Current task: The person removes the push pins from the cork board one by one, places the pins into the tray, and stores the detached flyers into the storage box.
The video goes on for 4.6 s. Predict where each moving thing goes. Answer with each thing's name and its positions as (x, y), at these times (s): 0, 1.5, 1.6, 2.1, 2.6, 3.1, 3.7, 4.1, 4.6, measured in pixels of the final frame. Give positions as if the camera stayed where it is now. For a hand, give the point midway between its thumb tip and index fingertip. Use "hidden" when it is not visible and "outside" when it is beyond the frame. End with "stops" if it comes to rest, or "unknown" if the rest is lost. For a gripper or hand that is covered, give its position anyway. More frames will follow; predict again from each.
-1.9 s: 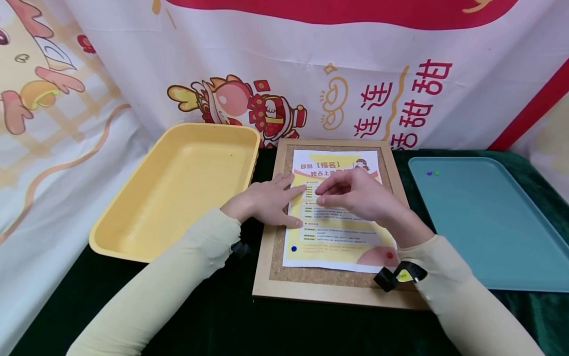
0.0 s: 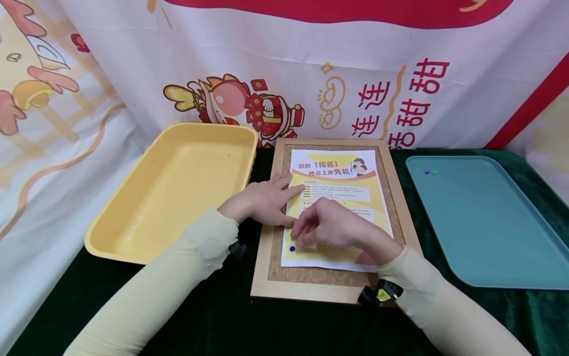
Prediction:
blue push pin: (292, 248) (291, 249) (291, 249) (292, 252) (295, 247) (300, 233) (313, 214) (318, 209) (326, 202)
right hand: (293, 243) (291, 251) (291, 251) (292, 252) (294, 246) (299, 233) (311, 215) (316, 209) (324, 202)

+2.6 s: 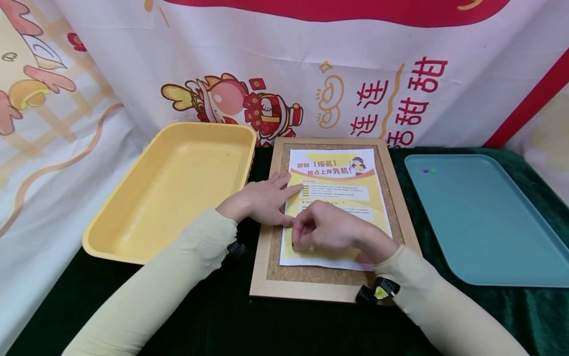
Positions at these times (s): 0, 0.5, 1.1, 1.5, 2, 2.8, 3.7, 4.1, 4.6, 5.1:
blue push pin: (293, 246) (299, 232) (312, 214) (317, 208) (325, 201) (341, 189) (363, 174) (383, 163) (394, 161) (408, 159)
right hand: (293, 246) (298, 232) (310, 214) (315, 208) (322, 202) (338, 190) (358, 173) (379, 161) (388, 158) (401, 153)

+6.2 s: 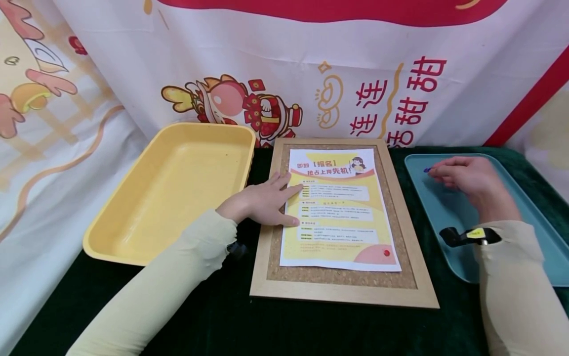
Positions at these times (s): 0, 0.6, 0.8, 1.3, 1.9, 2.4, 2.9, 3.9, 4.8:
right hand: (423, 166) (425, 172) (424, 173) stops

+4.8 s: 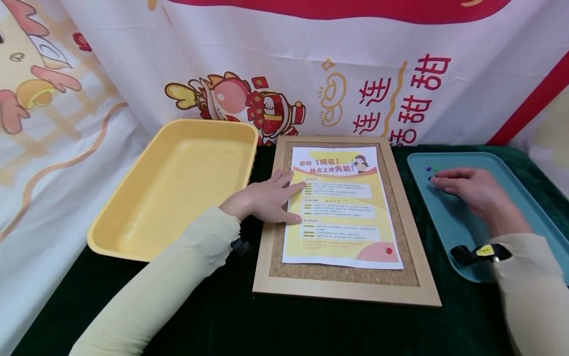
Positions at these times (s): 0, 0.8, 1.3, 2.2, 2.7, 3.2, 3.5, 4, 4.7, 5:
right hand: (430, 175) (413, 169) (395, 173) (384, 183) (381, 204) (381, 223) (379, 233) (378, 245) (380, 249) (381, 250)

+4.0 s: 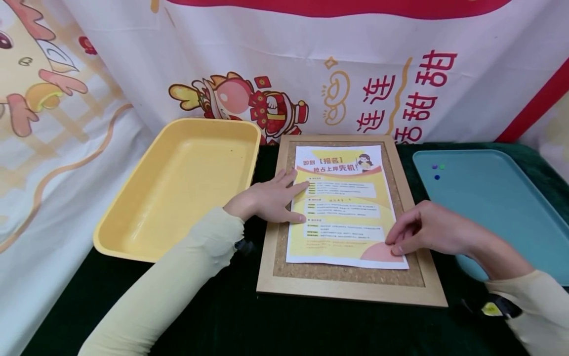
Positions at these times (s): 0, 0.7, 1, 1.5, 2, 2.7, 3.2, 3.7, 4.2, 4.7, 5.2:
red push pin: (393, 249) (393, 249) (393, 249) (393, 250) hidden hidden hidden hidden (433, 186) (443, 182) (450, 183)
right hand: (382, 244) (385, 248) (385, 249) (386, 250) (389, 248) (388, 224) (396, 211) (409, 195) (425, 183) (438, 179) (443, 180)

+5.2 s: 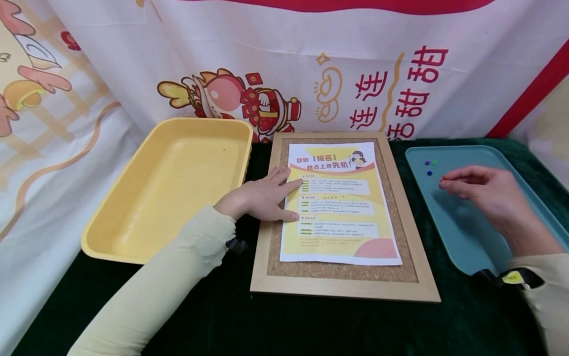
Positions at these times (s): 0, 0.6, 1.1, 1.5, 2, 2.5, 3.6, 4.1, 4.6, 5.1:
red push pin: (442, 179) (451, 180) (453, 183) (452, 187) (450, 189) hidden hidden hidden hidden hidden
right hand: (435, 176) (445, 177) (447, 180) (449, 183) (448, 186) (448, 188) (444, 183) (413, 169) (382, 156) (372, 152)

